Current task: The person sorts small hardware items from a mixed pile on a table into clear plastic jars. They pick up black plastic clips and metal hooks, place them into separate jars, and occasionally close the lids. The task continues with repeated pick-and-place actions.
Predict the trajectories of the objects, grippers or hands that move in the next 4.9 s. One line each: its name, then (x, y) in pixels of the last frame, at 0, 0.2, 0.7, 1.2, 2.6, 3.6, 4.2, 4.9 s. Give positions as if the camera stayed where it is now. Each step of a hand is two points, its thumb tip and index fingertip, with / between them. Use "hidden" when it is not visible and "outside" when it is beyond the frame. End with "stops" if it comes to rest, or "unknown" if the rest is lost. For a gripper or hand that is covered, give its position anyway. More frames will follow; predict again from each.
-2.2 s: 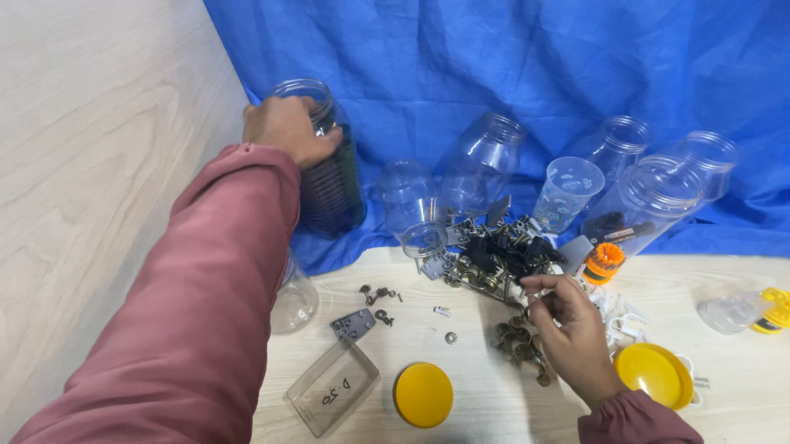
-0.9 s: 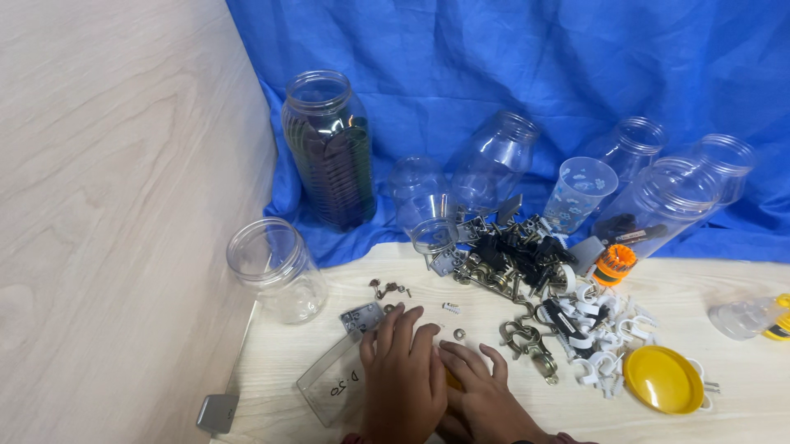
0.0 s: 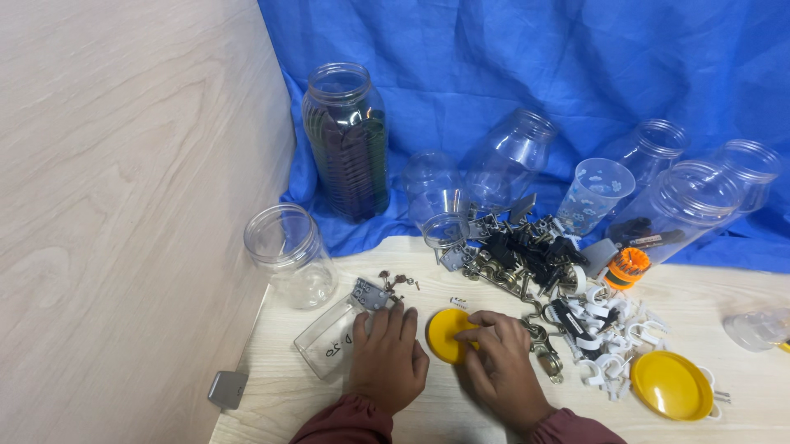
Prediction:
small yellow lid: (452, 335) (451, 337) (455, 335) (415, 313) stops
rounded clear plastic jar: (510, 158) (510, 158) (510, 158) (510, 158) (512, 164) (423, 314) stops
black three-way plastic clip: hidden hidden (500, 248) (504, 256) hidden (483, 349) (495, 327) (486, 287)
left hand: (417, 349)/(409, 310) (414, 350)/(403, 309) (444, 379)/(466, 344) (428, 352)/(419, 303) (425, 346)/(413, 300) (448, 360)/(377, 276) (453, 353)/(423, 287) (446, 357)/(418, 289)
right hand: (470, 352)/(462, 338) (486, 304)/(485, 288) (490, 284)/(489, 259) (493, 286)/(490, 271) (520, 178)/(546, 160) (450, 362)/(462, 335) (473, 316)/(468, 283) (483, 307)/(480, 265)

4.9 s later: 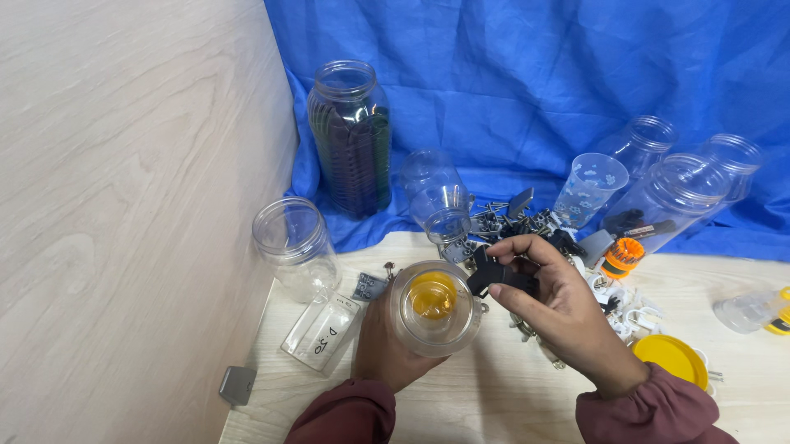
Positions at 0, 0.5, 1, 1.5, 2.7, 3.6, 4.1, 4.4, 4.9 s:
rounded clear plastic jar: (433, 308) (433, 308) (435, 308) (436, 310) (434, 307) (435, 310) (427, 290) (390, 298) (440, 339)
black three-way plastic clip: (497, 275) (490, 278) (485, 266) (488, 261) (484, 262) (488, 243) (490, 239) (538, 269) (503, 326)
left hand: (456, 345)/(428, 281) (457, 345)/(427, 279) (459, 345)/(429, 278) (456, 349)/(423, 279) (458, 346)/(427, 277) (461, 356)/(422, 278) (458, 334)/(405, 270) (446, 332)/(414, 298) (465, 409)/(431, 328)
right hand: (495, 294)/(491, 254) (491, 290)/(487, 258) (499, 281)/(496, 251) (506, 278)/(505, 249) (504, 283)/(496, 250) (505, 267)/(495, 227) (509, 269)/(503, 225) (575, 245)/(548, 237) (511, 313)/(488, 311)

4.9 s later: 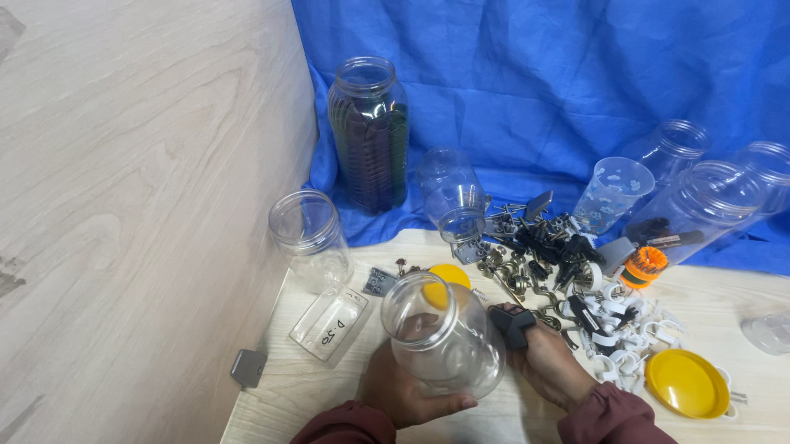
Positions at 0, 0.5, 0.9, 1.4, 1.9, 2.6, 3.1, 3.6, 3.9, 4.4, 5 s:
small yellow lid: (447, 286) (440, 238) (429, 248) stops
rounded clear plastic jar: (444, 335) (465, 273) (427, 310) (391, 316) (438, 321) (452, 285) (447, 278) (447, 278) (447, 278) (449, 274) (447, 260)
black three-way plastic clip: (512, 326) (523, 289) (575, 282) (456, 330) (487, 277) (510, 257) (479, 254) (471, 258) (461, 255) (463, 273) hidden
left hand: (466, 407)/(437, 324) (477, 327)/(433, 263) (468, 372)/(434, 309) (448, 367)/(435, 335) (469, 362)/(417, 297) (481, 339)/(394, 264) (483, 309)/(451, 236) (473, 293)/(451, 235) (470, 287)/(450, 231) (471, 298)/(459, 240) (484, 293)/(467, 239)
right hand: (522, 313)/(498, 310) (543, 274)/(524, 269) (584, 270)/(560, 268) (455, 327)/(434, 330) (497, 267)/(483, 268) (538, 244)/(541, 245) (487, 272)/(504, 249) (486, 275)/(494, 260) (468, 277)/(470, 260) (460, 287)/(457, 265) (466, 288)/(464, 251)

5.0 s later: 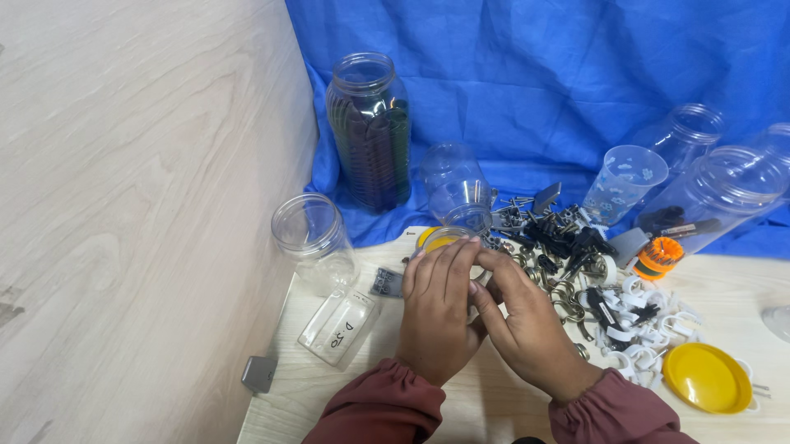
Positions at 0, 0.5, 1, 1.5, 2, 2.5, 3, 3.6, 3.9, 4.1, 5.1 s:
rounded clear plastic jar: (454, 261) (457, 263) (452, 278) stops
black three-way plastic clip: (591, 242) (591, 242) (592, 240) (580, 245) (610, 207) (517, 222) (482, 252) (459, 246) stops
left hand: (491, 294)/(474, 239) (492, 302)/(483, 240) (515, 331)/(540, 296) (479, 301)/(473, 258) (436, 293)/(430, 253) (474, 286)/(443, 233) (485, 298)/(449, 238) (458, 275)/(436, 222) (458, 276)/(437, 227) (456, 272)/(434, 220) (459, 265)/(445, 229)
right hand: (473, 289)/(470, 251) (505, 281)/(502, 264) (588, 257)/(592, 218) (584, 256)/(576, 229) (600, 214)/(606, 187) (531, 240)/(528, 200) (499, 273)/(493, 231) (481, 273)/(474, 244) (484, 272)/(476, 245) (479, 263)/(475, 236) (466, 264)/(467, 225)

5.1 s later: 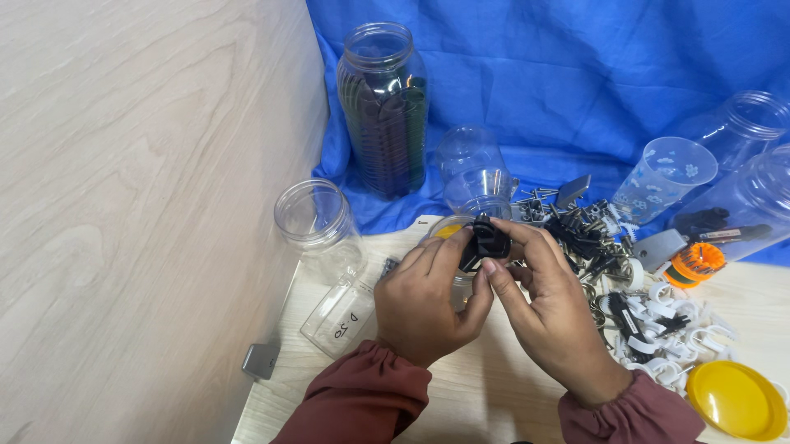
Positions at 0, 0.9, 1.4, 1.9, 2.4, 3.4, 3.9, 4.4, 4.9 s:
black three-way plastic clip: (484, 243) (479, 244) (464, 283) stops
small black plastic clips: hidden hidden hidden hidden hidden (576, 247) (574, 243) (576, 248) (595, 247)
left hand: (482, 270)/(467, 229) (485, 283)/(474, 231) (481, 280)/(471, 252) (483, 273)/(465, 274) (526, 313)/(527, 260) (532, 341)/(558, 311) (540, 328)/(563, 304) (547, 339)/(576, 319) (548, 359)/(580, 328)
right hand: (489, 269)/(492, 224) (488, 274)/(490, 219) (487, 275)/(482, 239) (515, 319)/(512, 293) (510, 402)/(510, 336) (555, 302)/(567, 258) (546, 284)/(568, 251) (549, 284)/(576, 254) (568, 279)/(591, 259)

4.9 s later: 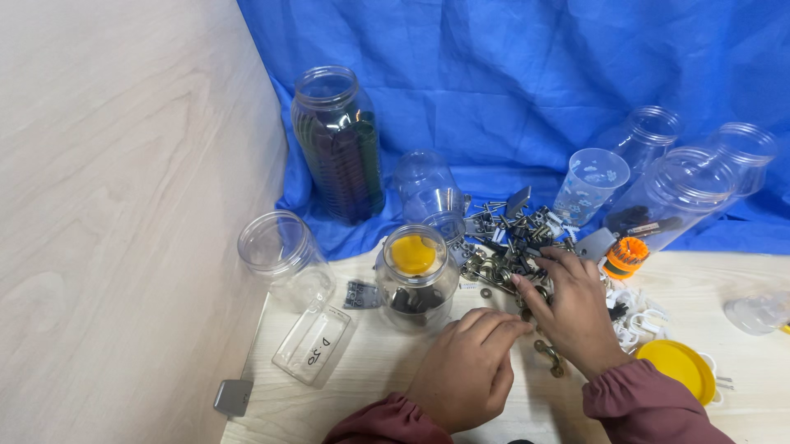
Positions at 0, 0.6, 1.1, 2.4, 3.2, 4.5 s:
small black plastic clips: (538, 250) (531, 251) (462, 268) (434, 268) (380, 244) (380, 224)
left hand: (502, 359)/(526, 326) (482, 358)/(506, 330) (444, 317)/(435, 273) (449, 302)/(432, 247) (396, 252)/(368, 222) (396, 230)/(379, 203)
right hand: (519, 282)/(538, 262) (509, 292)/(534, 265) (465, 325)/(481, 289) (425, 370)/(427, 299) (427, 365)/(416, 304) (469, 380)/(451, 338)

